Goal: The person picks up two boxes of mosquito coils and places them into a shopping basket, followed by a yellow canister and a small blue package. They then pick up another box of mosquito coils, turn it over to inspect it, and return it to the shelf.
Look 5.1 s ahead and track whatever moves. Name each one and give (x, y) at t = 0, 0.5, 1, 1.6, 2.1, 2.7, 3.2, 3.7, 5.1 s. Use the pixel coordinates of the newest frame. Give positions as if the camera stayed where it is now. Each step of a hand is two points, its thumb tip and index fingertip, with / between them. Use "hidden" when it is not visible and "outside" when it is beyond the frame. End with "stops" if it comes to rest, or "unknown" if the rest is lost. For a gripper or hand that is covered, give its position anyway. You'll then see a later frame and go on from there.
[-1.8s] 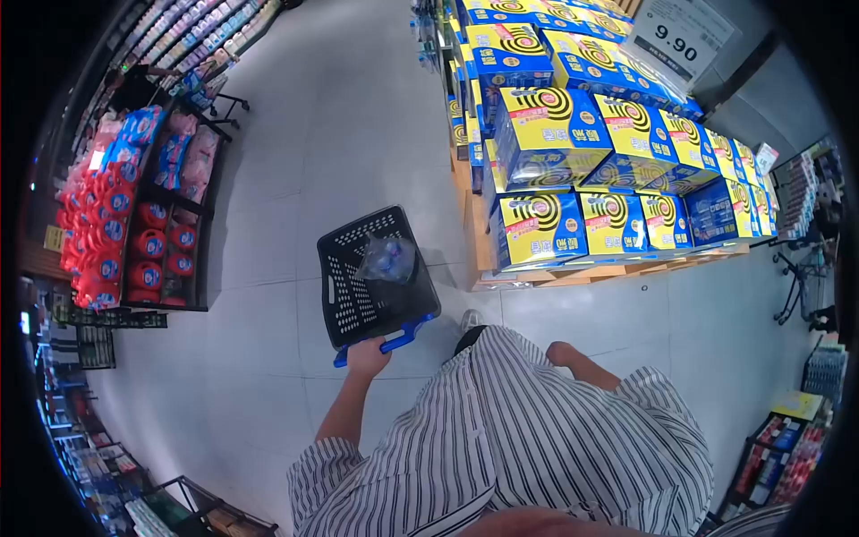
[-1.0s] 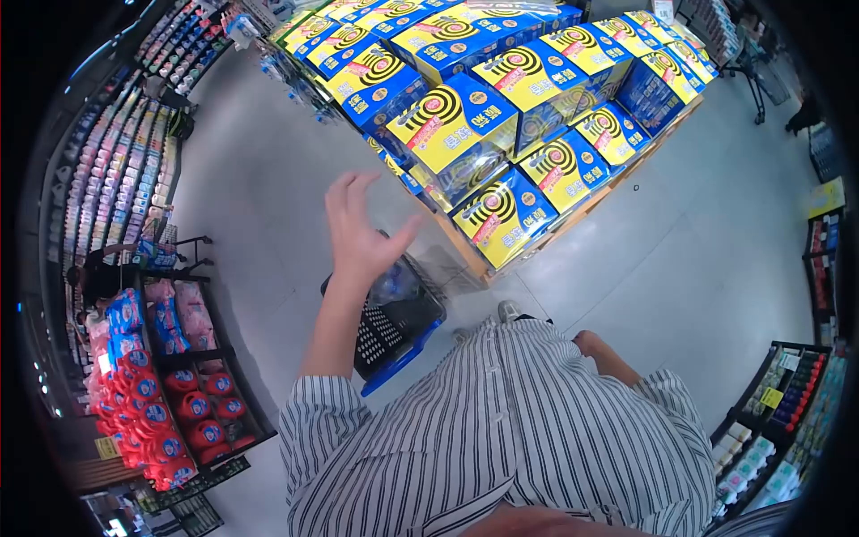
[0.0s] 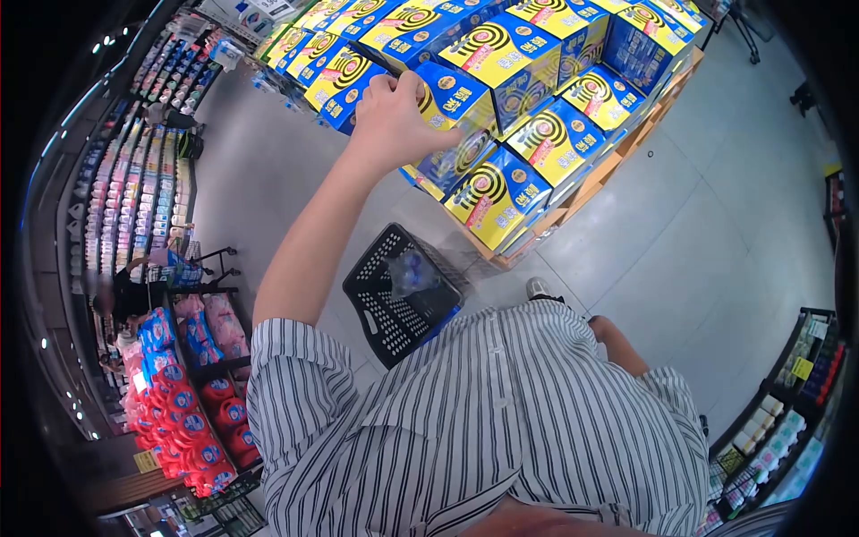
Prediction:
blue and yellow mosquito coil box: (443, 118) (429, 139) (348, 289) (436, 292) (444, 295) stops
blue and yellow mosquito coil box: (497, 199) (497, 199) (497, 199) (497, 199) (497, 199) (497, 199) (497, 199) (512, 189) (374, 319)
blue and yellow mosquito coil box: (503, 64) (503, 64) (503, 64) (503, 64) (503, 64) (503, 64) (503, 64) (503, 64) (481, 76)
left hand: (452, 133)/(414, 99) (413, 176)/(376, 137) (343, 303)/(320, 287) (432, 303)/(430, 286) (443, 307)/(440, 298) (453, 307)/(453, 306) (413, 261)/(400, 227) (518, 233)/(502, 173) (389, 342)/(358, 304)
right hand: (576, 330)/(586, 332) (575, 322)/(581, 319) (587, 340)/(591, 336) (555, 370)/(560, 368) (554, 366)/(559, 365) (551, 369)/(560, 367) (537, 343)/(545, 338) (566, 329)/(573, 327) (529, 77)/(447, 41)

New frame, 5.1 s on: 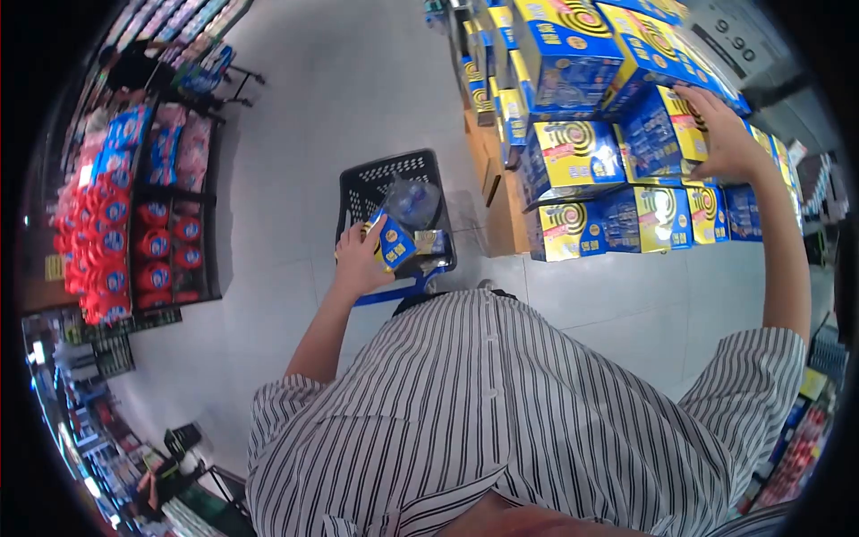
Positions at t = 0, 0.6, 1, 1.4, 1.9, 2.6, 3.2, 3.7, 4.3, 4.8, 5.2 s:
blue and yellow mosquito coil box: (387, 242) (369, 252) (353, 243) (368, 230) (381, 234) (390, 240) stops
blue and yellow mosquito coil box: (667, 132) (673, 139) (437, 235) (393, 212) (415, 227) stops
left hand: (388, 273)/(382, 217) (372, 281)/(368, 233) (352, 270)/(357, 228) (369, 250)/(378, 216) (382, 247)/(391, 223) (390, 249)/(400, 229) (399, 249)/(404, 237) (400, 215)/(386, 209) (444, 214)/(446, 215) (427, 241)/(431, 236) (399, 234)/(404, 229)
right hand: (703, 173)/(679, 90) (712, 168)/(691, 88) (475, 268)/(444, 170) (408, 230)/(399, 190) (421, 238)/(412, 214) (393, 243)/(398, 229) (397, 292)/(398, 286) (396, 286)/(399, 283) (393, 292)/(393, 283) (387, 278)/(391, 271) (394, 280)/(405, 269)

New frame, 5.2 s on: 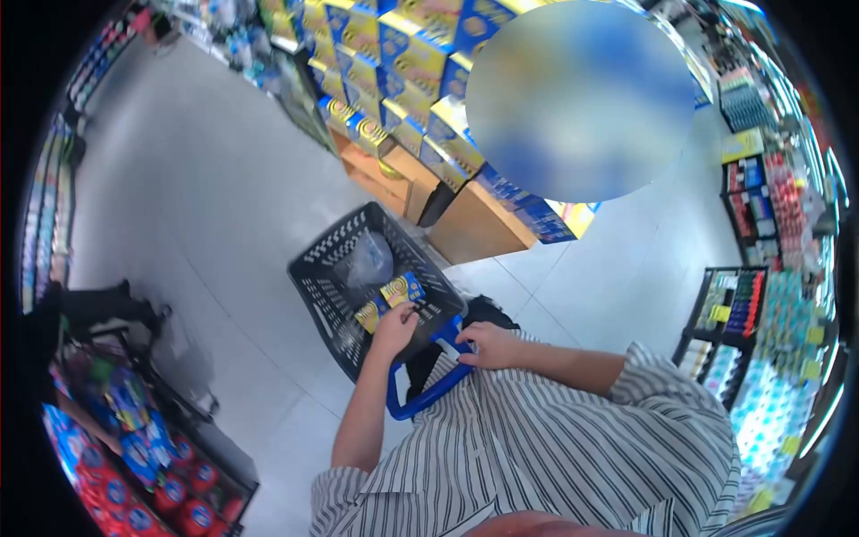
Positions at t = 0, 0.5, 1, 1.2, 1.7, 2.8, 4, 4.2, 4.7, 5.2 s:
black shopping basket with blue handle: (376, 289) (362, 289) (362, 289) (362, 289) (362, 289) (362, 289) (362, 289) (362, 289) (349, 279) (331, 281)
blue and yellow mosquito coil box: hidden hidden (580, 152) (577, 151) (590, 156) (545, 269) (436, 313) (435, 302) (421, 300) (398, 261)
left hand: (416, 316)/(412, 308) (569, 262)/(558, 238) (641, 226)/(640, 182) (646, 218)/(642, 173) (647, 224)/(640, 175) (619, 320)/(551, 268) (454, 363)/(410, 304) (447, 343)/(403, 281) (398, 356)/(383, 347) (350, 380)/(347, 395)
right hand: (464, 360)/(460, 343) (648, 225)/(652, 209) (661, 173)/(651, 135) (657, 165)/(645, 131) (668, 166)/(652, 137) (654, 265)/(614, 217) (487, 350)/(416, 283) (478, 330)/(421, 265) (440, 291)/(407, 244) (388, 273)/(373, 254)

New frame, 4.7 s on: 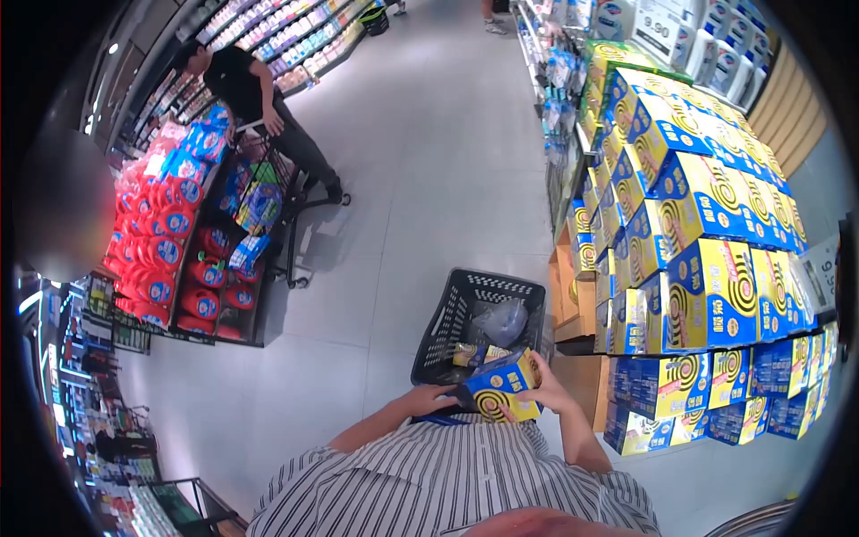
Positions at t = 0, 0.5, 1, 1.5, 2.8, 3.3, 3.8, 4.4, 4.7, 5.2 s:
black shopping basket with blue handle: (479, 329) (469, 318) (454, 306) (444, 304) (438, 305) (441, 303) (452, 308) (457, 313) stops
blue and yellow mosquito coil box: (503, 389) (497, 351) (486, 349) (486, 311) (461, 274) (474, 273) (488, 275) stops
left hand: (455, 401)/(453, 388) (416, 380)/(401, 384) (372, 325)/(363, 328) (352, 287)/(349, 285) (342, 292)/(340, 291) (350, 286)/(346, 284) (345, 279)/(345, 279) (350, 268)/(350, 268) stops
right hand: (519, 397)/(534, 352) (506, 356)/(510, 336) (490, 353)/(501, 339) (495, 307)/(515, 306) (458, 287)/(465, 263) (469, 284)/(479, 264) (498, 264)/(499, 263) (577, 292)/(574, 292) (581, 295)/(581, 293) (571, 302)/(573, 299)

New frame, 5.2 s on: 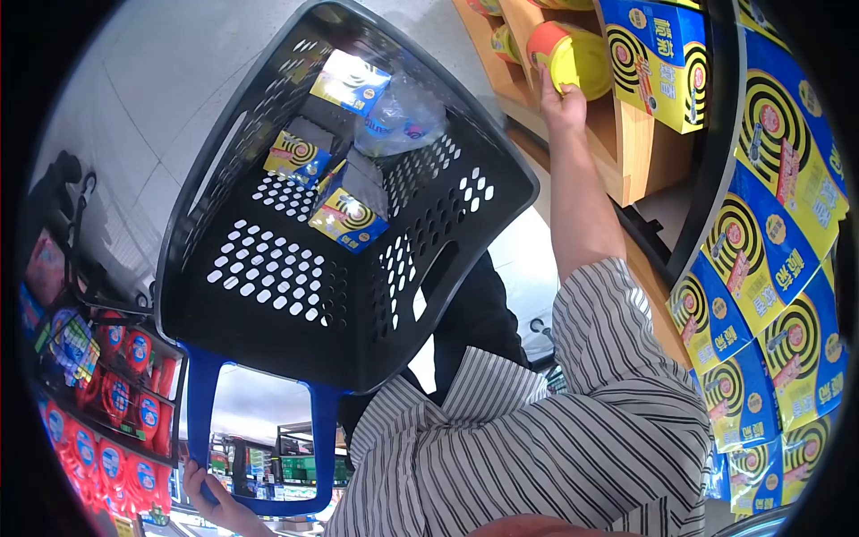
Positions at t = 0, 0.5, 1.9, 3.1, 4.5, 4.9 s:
black shopping basket with blue handle: (341, 208) (340, 208) (237, 323) (315, 234) (342, 207) (343, 205)
yellow and red canister: (568, 59) (531, 46) (347, 149) (303, 154) (296, 157) (296, 157)
right hand: (562, 80)/(557, 64) (532, 93)/(521, 65) (366, 193)/(348, 149) (315, 157)/(308, 125) (554, 36)/(583, 33) (550, 2)/(573, 0)

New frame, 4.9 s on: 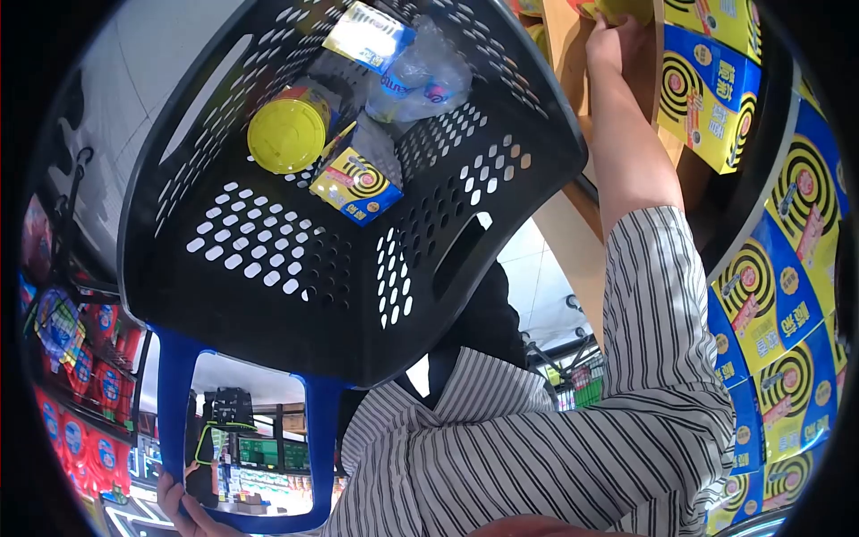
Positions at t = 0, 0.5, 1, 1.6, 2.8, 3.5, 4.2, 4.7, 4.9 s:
black shopping basket with blue handle: (346, 188) (343, 182) (348, 183) (423, 521) (391, 507) outside outside (384, 500) (392, 496)
left hand: (176, 495)/(176, 484) (175, 495)/(170, 482) (177, 495)/(175, 485) outside (368, 491)/(349, 479) (360, 511)/(344, 497) (324, 512)/(306, 498) (308, 496)/(302, 487) (325, 493)/(322, 483)
right hand: (599, 11)/(622, 14) outside/(601, 2) outside/(575, 2) (506, 405)/(504, 387) (442, 407)/(441, 399) (448, 403)/(448, 394) (432, 425)/(434, 410) (420, 426)/(419, 415) (428, 422)/(428, 411)

